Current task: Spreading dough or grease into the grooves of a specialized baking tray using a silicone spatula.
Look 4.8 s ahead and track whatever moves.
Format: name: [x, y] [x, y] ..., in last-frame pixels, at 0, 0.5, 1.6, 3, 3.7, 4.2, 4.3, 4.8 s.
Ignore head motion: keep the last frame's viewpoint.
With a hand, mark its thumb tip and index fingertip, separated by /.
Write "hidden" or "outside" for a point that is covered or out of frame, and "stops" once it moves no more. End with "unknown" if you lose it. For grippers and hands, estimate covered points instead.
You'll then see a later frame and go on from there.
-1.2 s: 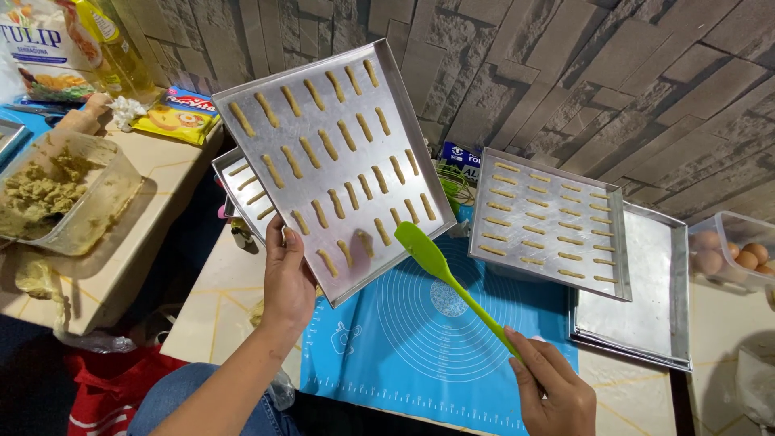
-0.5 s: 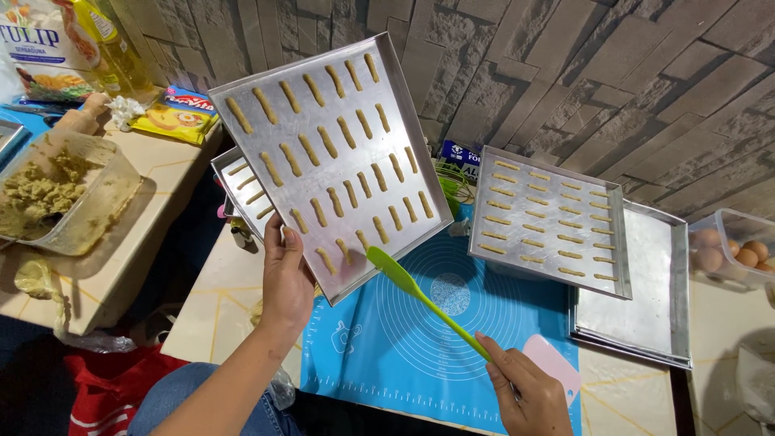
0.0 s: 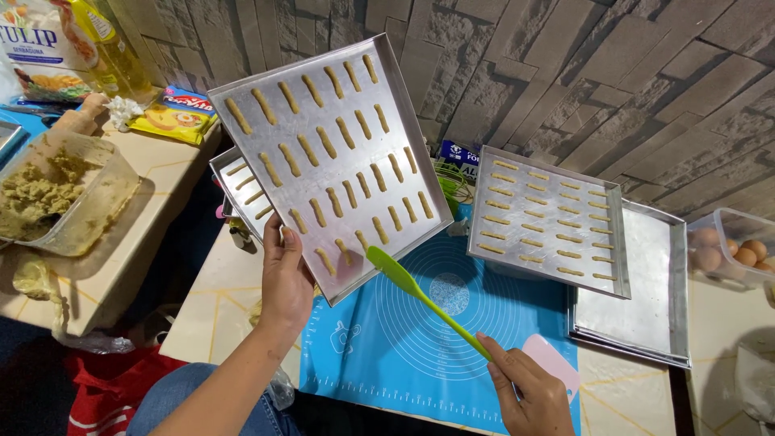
metal baking tray with dough sticks: [332, 167] [338, 171] [337, 175] [361, 186] [261, 169] [320, 188] [321, 191] [329, 185]
green silicone spatula: [434, 306] [433, 306] [483, 280] [426, 297] [521, 301] [505, 320] [505, 320] [497, 322]
left hand: [291, 231]/[287, 212] [293, 233]/[292, 210] [283, 229]/[291, 208] [307, 242]/[306, 216] [190, 199]/[205, 187] [252, 199]/[242, 187] [256, 202]/[241, 186] [266, 201]/[244, 186]
right hand: [489, 367]/[485, 333] [487, 367]/[483, 334] [526, 346]/[527, 315] [489, 364]/[478, 333] [546, 372]/[549, 343] [526, 388]/[529, 360] [524, 388]/[528, 359] [518, 386]/[523, 358]

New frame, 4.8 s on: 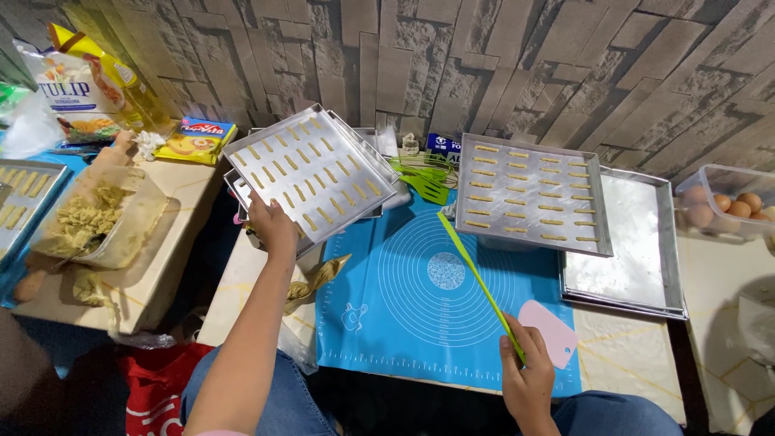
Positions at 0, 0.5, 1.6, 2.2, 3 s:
metal baking tray with dough sticks: [310, 173] [323, 175] [372, 212] stops
metal baking tray with dough sticks: [533, 195] [533, 195] [520, 178] [297, 139] [307, 171]
green silicone spatula: [481, 285] [465, 291] [695, 282] [541, 226] [527, 229]
left hand: [271, 203]/[251, 192] [274, 204]/[246, 188] [436, 203]/[443, 205] [219, 215]/[228, 207] [256, 227]/[248, 218]
right hand: [503, 338]/[506, 314] [482, 345]/[486, 322] [676, 354]/[682, 330] [560, 263]/[556, 239] [537, 262]/[542, 243]

